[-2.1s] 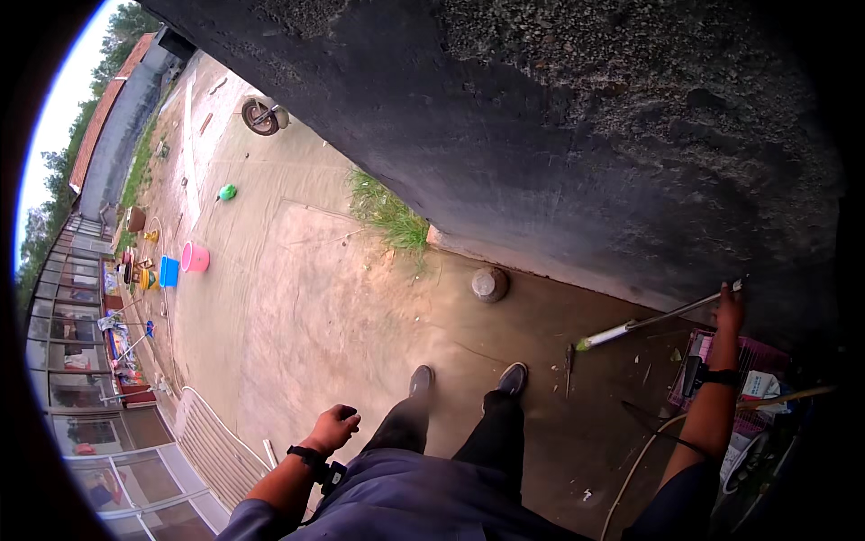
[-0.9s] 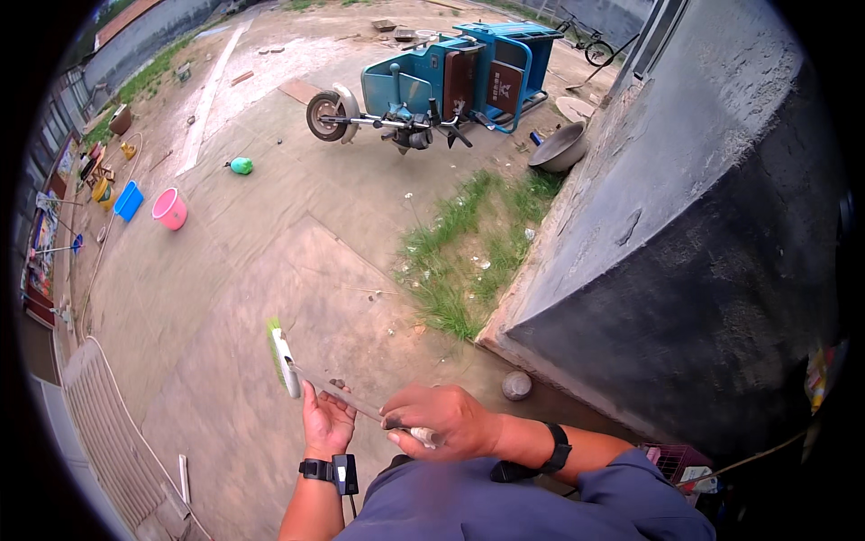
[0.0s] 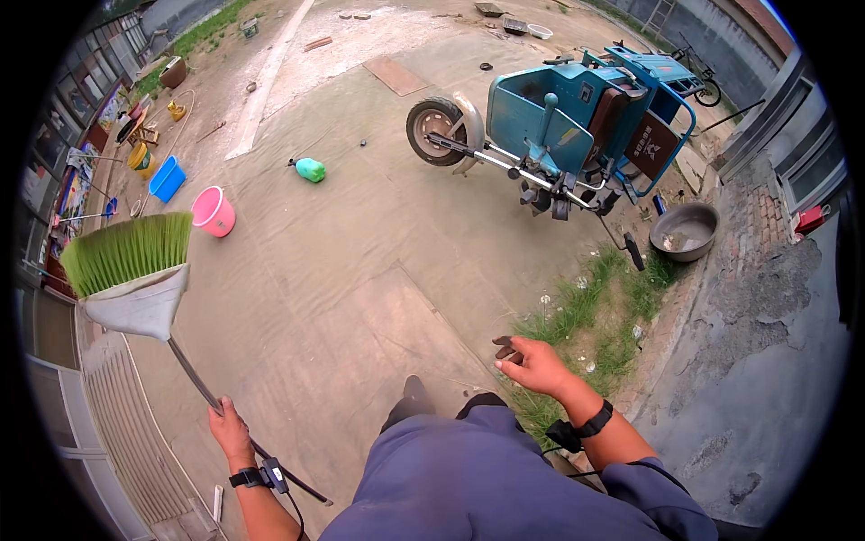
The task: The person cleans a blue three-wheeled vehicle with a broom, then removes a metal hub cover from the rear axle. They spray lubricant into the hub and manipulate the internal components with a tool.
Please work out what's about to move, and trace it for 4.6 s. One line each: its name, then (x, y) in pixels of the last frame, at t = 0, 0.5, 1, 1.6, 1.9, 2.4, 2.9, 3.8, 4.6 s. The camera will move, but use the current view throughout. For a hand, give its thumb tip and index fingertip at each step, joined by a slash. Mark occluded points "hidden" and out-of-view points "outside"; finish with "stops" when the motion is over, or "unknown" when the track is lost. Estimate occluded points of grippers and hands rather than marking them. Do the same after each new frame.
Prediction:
green-bristled broom with metal handle: (170, 341) (241, 214) (275, 136) (321, 40) (343, 33) (417, 9) (477, 1) (605, 14) (608, 22)
left hand: (225, 397)/(230, 405) (264, 259)/(262, 269) (271, 153)/(268, 167) (316, 46)/(311, 51) (335, 33)/(330, 39) (407, 9)/(402, 11) outside/(464, 1) (597, 9)/(600, 10) (605, 15)/(608, 17)
right hand: (499, 365)/(496, 343) (445, 190)/(447, 184) (391, 101)/(398, 101) (398, 53)/(404, 57) (417, 31)/(423, 34) (460, 23)/(466, 28) (517, 20)/(521, 25) (567, 36)/(571, 41) (573, 37)/(574, 41)

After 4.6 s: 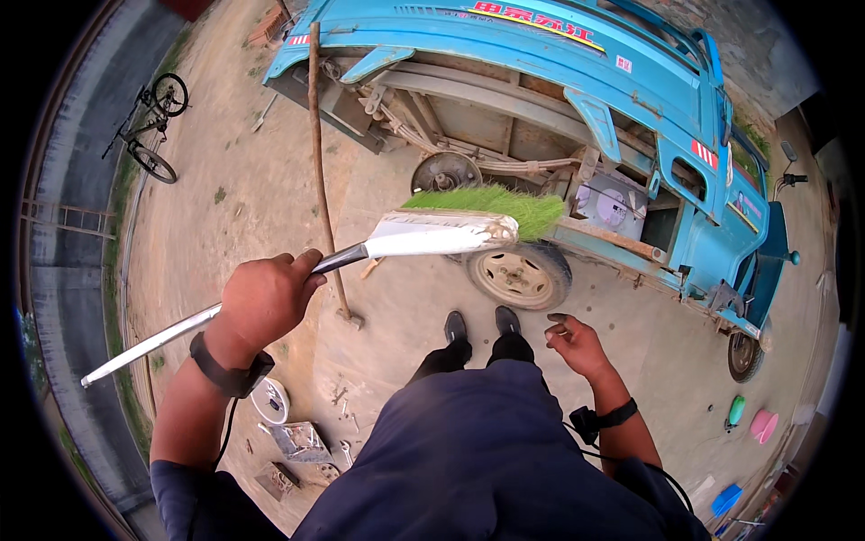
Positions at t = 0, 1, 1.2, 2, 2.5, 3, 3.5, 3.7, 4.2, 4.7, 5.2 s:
green-bristled broom with metal handle: (365, 250) (385, 154) (307, 147) (346, 199) (317, 244) (324, 253) (335, 270) (406, 266) (355, 234) (298, 199) (256, 141)
left hand: (317, 282)/(312, 264) (342, 162)/(331, 159) (271, 150)/(261, 151) (309, 214)/(299, 217) (279, 251)/(274, 249) (288, 270)/(286, 268) (297, 303)/(299, 283) (348, 290)/(358, 260) (293, 253)/(307, 224) (246, 225)/(253, 197) (223, 176)/(221, 160)
right hand: (549, 337)/(549, 324) (564, 336)/(566, 321) (566, 344)/(568, 329) (565, 338)/(566, 324) (569, 336)/(570, 322) (564, 338)/(565, 324) (561, 337)/(562, 323) (558, 339)/(558, 325) (556, 346)/(556, 331) stops

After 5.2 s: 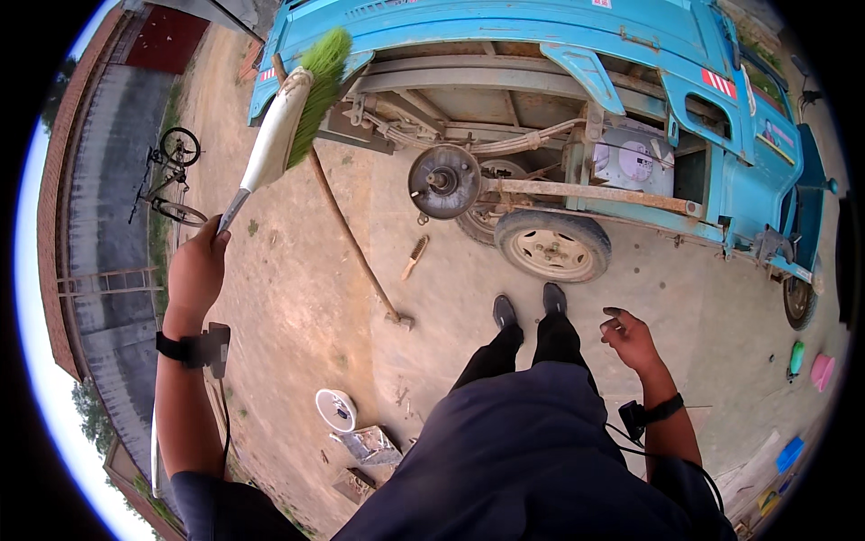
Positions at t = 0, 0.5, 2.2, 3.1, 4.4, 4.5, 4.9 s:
green-bristled broom with metal handle: (245, 191) (371, 175) (351, 170) (371, 244) (429, 225) (388, 179) (386, 192)
left hand: (222, 233)/(218, 217) (341, 209)/(338, 194) (320, 201)/(325, 182) (363, 313)/(356, 276) (426, 286)/(410, 255) (405, 247)/(385, 220) (357, 257)/(354, 214)
right hand: (605, 330)/(605, 311) (601, 329)/(602, 312) (599, 337)/(602, 318) (605, 326)/(606, 308) (615, 306)/(614, 287) stops

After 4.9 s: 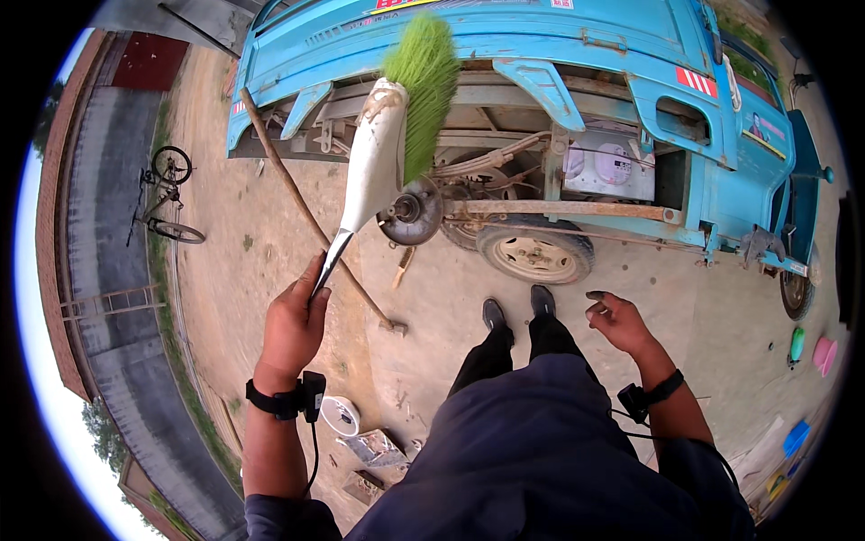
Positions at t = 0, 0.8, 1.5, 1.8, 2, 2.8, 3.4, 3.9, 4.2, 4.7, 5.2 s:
green-bristled broom with metal handle: (346, 231) (320, 186) (273, 275) (311, 222) (270, 284) (295, 213) (295, 239) (292, 264) (350, 322) (354, 327) (352, 309)
left hand: (324, 295)/(318, 255) (270, 237)/(284, 201) (243, 298)/(252, 271) (277, 274)/(283, 247) (243, 315)/(248, 289) (292, 267)/(289, 244) (291, 294)/(287, 271) (292, 321)/(288, 295) (332, 363)/(332, 341) (338, 371)/(337, 347) (337, 364)/(335, 335)
right hand: (590, 316)/(589, 296) (588, 321)/(589, 304) (577, 321)/(577, 304) (577, 320)/(577, 301) (579, 326)/(580, 308) (565, 321)/(564, 301) (563, 330)/(563, 311) stops

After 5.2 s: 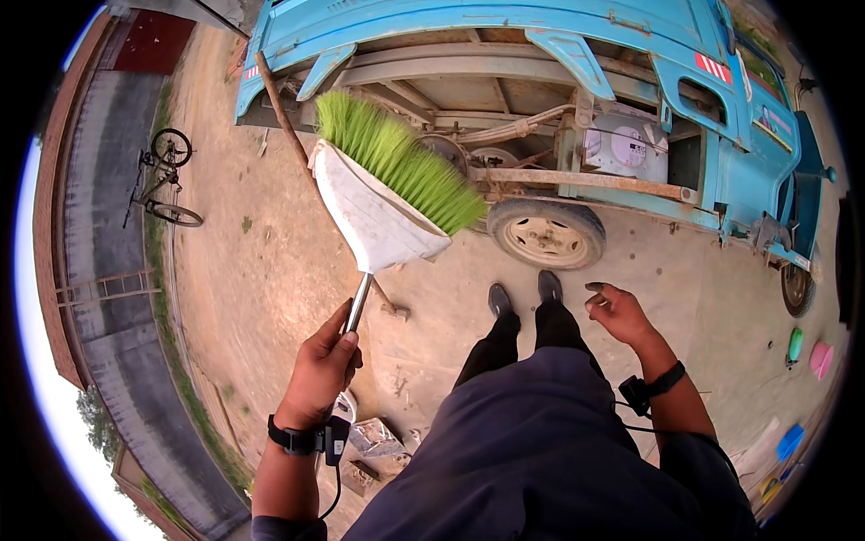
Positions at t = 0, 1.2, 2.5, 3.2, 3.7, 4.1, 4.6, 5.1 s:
green-bristled broom with metal handle: (368, 275) (309, 230) (423, 275) (503, 164) (570, 165) (465, 135) (467, 144) (618, 253)
left hand: (350, 336)/(346, 304) (267, 289)/(279, 244) (443, 274)/(455, 273) (519, 163)/(534, 176) (587, 167)/(608, 182) (487, 133)/(508, 145) (490, 147)/(504, 159) (600, 295)/(598, 288)
right hand: (587, 307)/(587, 289) (593, 308)/(593, 289) (568, 344)/(581, 335) (641, 325)/(641, 322) (715, 334)/(714, 329) (632, 271)/(636, 257) (615, 291)/(617, 280) (631, 324)/(627, 330)

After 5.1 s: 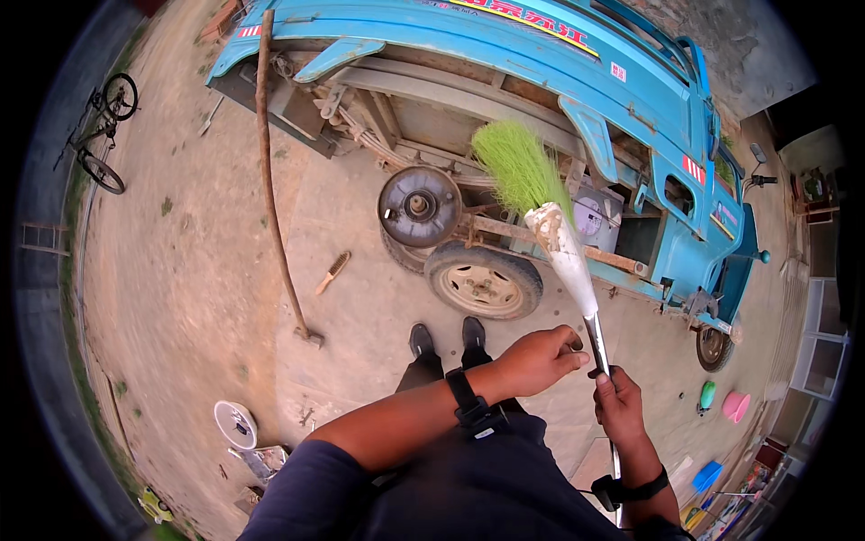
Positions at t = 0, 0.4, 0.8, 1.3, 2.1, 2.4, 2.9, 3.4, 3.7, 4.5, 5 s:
green-bristled broom with metal handle: (591, 315) (589, 407) (559, 429) (557, 427) (562, 425) (559, 427) (555, 425) (560, 421) (561, 426) (557, 424) (535, 406)
left hand: (579, 352)/(572, 345) (443, 354)/(439, 355) (416, 378)/(412, 389) (437, 372)/(433, 379) (444, 366)/(441, 376) (447, 369)/(443, 378) (448, 367)/(445, 377) (440, 365)/(438, 375) (439, 367)/(437, 376) (430, 375)/(431, 383) (401, 358)/(403, 363)
right hand: (600, 377)/(592, 382) (597, 446)/(590, 456) (563, 472)/(561, 467) (563, 465)/(558, 465) (574, 460)/(567, 463) (574, 461)/(567, 463) (568, 457)/(561, 461) (567, 458)/(560, 463) (566, 458)/(559, 462) (564, 452)/(555, 464) (542, 458)/(539, 468)

